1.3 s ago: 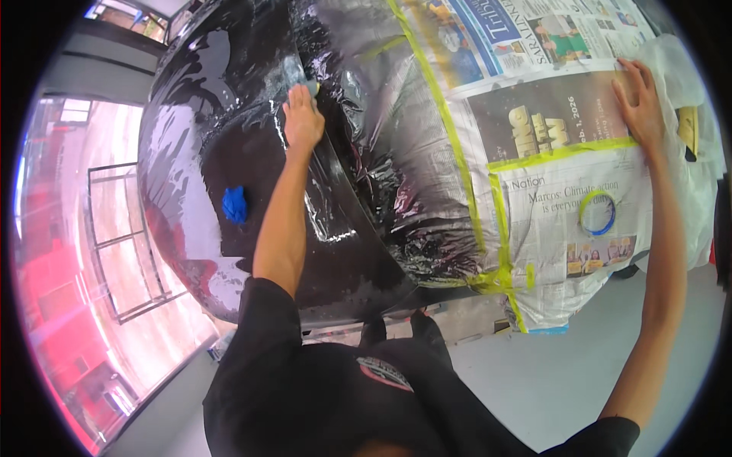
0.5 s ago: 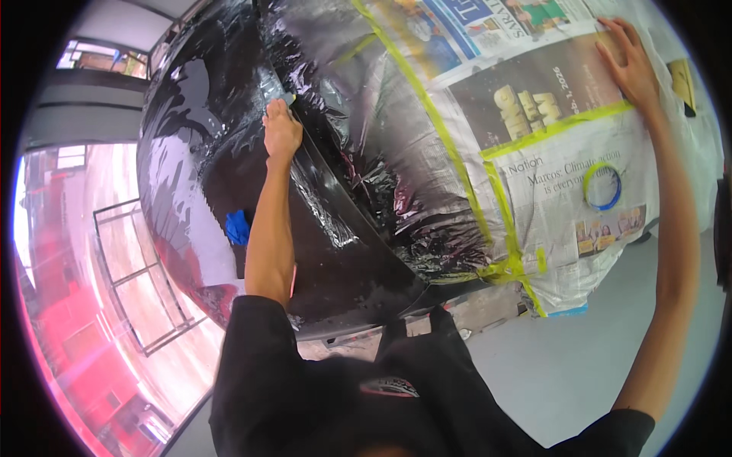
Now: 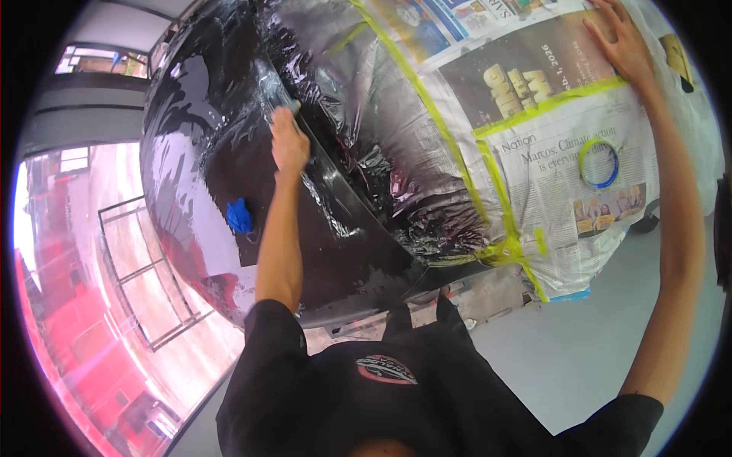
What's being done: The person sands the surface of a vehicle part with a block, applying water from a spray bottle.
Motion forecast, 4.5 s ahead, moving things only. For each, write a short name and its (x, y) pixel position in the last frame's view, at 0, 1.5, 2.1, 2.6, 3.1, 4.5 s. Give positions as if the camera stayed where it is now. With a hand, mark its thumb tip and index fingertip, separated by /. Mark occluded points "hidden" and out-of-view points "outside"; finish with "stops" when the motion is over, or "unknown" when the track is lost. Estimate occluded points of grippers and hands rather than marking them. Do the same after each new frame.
gray and yellow sanding block: (287, 111) (283, 115) (272, 108) (279, 134) (308, 155) (320, 139)
left hand: (297, 127)/(290, 109) (293, 129)/(285, 110) (280, 117)/(273, 104) (302, 133)/(299, 118) (323, 157)/(314, 141) (317, 145)/(312, 125)
right hand: (589, 31)/(591, 4) (577, 19)/outside (568, 13)/outside unknown

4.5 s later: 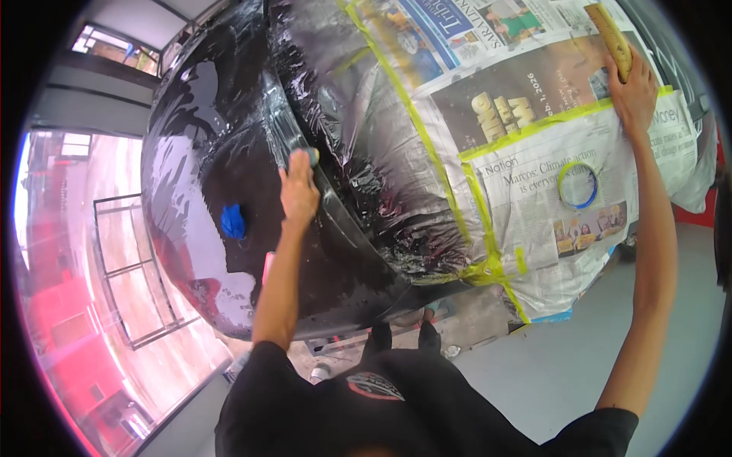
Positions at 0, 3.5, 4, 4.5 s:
gray and yellow sanding block: (305, 159) (314, 217) (328, 218) (353, 219)
left hand: (302, 165)/(298, 145) (325, 229)/(314, 212) (337, 232)/(327, 213) (359, 235)/(353, 212)

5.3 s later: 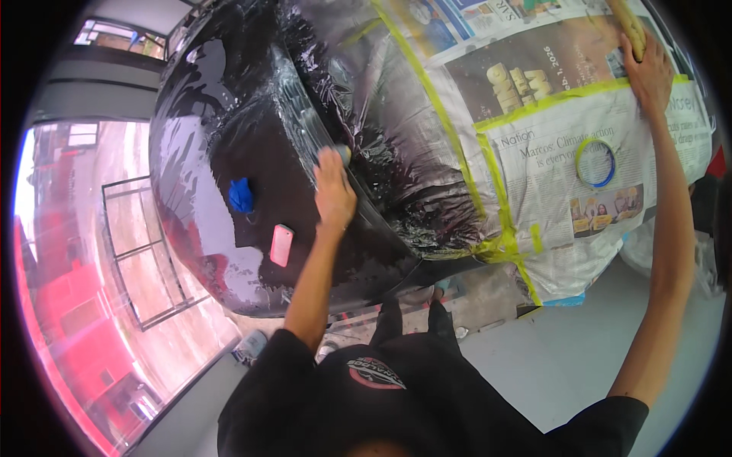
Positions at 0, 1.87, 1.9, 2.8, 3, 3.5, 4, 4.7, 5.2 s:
gray and yellow sanding block: (337, 157) (321, 129) (302, 116) (292, 95) (329, 138) (328, 148) (308, 114) (333, 153) (337, 157)
left hand: (343, 171)/(335, 149) (318, 141)/(312, 121) (307, 131)/(299, 110) (298, 102)/(295, 94) (333, 150)/(329, 132) (329, 163)/(326, 141) (313, 132)/(308, 108) (336, 168)/(334, 146) (338, 175)/(336, 148)

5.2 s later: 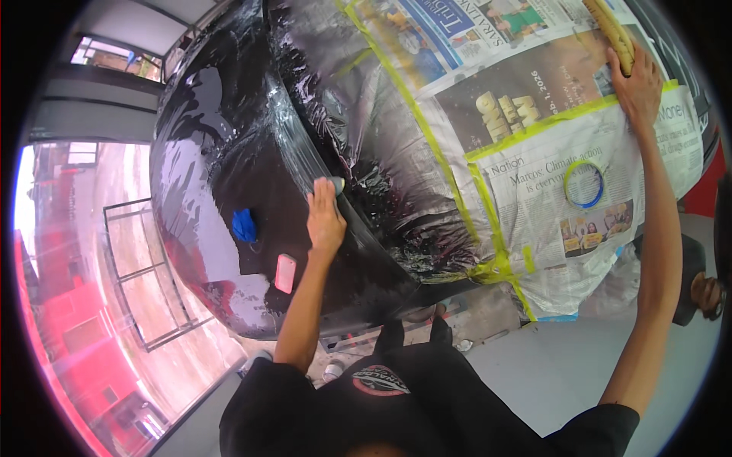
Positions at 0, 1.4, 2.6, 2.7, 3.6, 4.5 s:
gray and yellow sanding block: (331, 187) (313, 154) (315, 170) (287, 143) (346, 309) (324, 352)
yellow sandpaper roll: (613, 34) (621, 52) (606, 28) (602, 21) outside (277, 54)
left hand: (332, 205)/(329, 179) (318, 163)/(317, 149) (335, 175)/(309, 159) (301, 140)/(277, 132) (347, 316)/(342, 300) (324, 355)/(330, 357)
right hand: (611, 48)/(629, 34) (608, 49)/(630, 51) (607, 43)/(626, 30) (602, 37)/(621, 24) (501, 22)/(520, 1) (244, 141)/(274, 103)

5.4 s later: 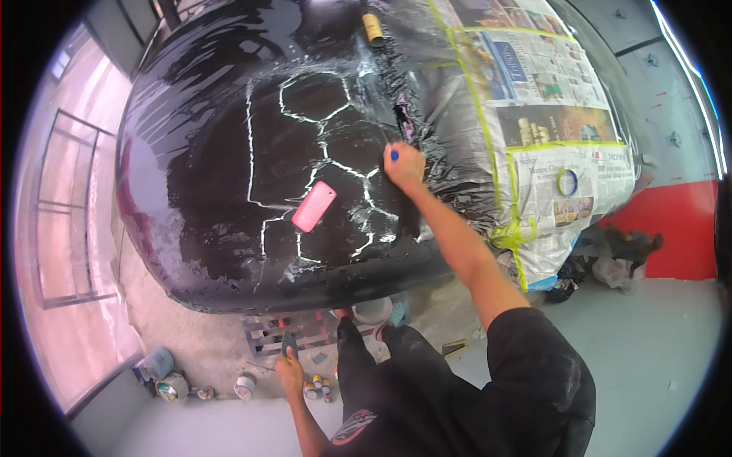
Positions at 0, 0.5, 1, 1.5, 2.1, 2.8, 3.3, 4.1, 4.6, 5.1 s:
gray and yellow sanding block: (289, 346) (269, 243) (254, 242) (267, 252) (378, 181) (399, 165) (389, 132) (393, 150) (385, 176) (388, 172)
blue cloth: (395, 155) (414, 269) (373, 317) (393, 303) (440, 269) (428, 206) (415, 201) stops
left hand: (289, 347)/(289, 353) (276, 245)/(264, 238) (265, 243)/(239, 240) (274, 257)/(260, 244) (384, 195)/(378, 171) (403, 177)/(398, 149) (394, 146)/(389, 116) (399, 167)/(393, 135) (393, 193)/(383, 161) (393, 189)/(389, 155)
right hand: (385, 143)/(391, 150) (402, 270)/(407, 258) (372, 303)/(371, 304) (369, 291)/(366, 294) (435, 258)/(439, 250) (420, 196)/(425, 192) (412, 193)/(417, 190) (412, 197)/(417, 195) (408, 200)/(414, 197) (413, 195)/(419, 194)

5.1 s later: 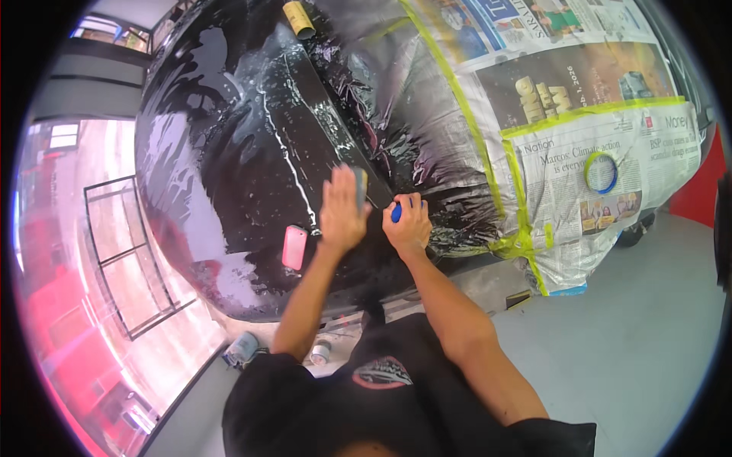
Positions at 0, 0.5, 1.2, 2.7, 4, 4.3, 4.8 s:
gray and yellow sanding block: (355, 186) (332, 151) (306, 123) (355, 185) (354, 188) (262, 94) (258, 89)
blue cloth: (396, 213) (392, 214) (390, 212) (393, 213) (393, 213) (374, 213) (376, 213)
left hand: (366, 202)/(349, 168) (345, 163)/(327, 132) (322, 133)/(301, 111) (362, 198)/(347, 166) (371, 204)/(352, 171) (280, 96)/(258, 83) (265, 87)/(258, 81)
right hand: (393, 201)/(399, 198) (390, 204)/(395, 200) (384, 202)/(390, 197) (389, 203)/(396, 200) (390, 205)/(395, 201) (370, 203)/(376, 199) (373, 203)/(379, 199)

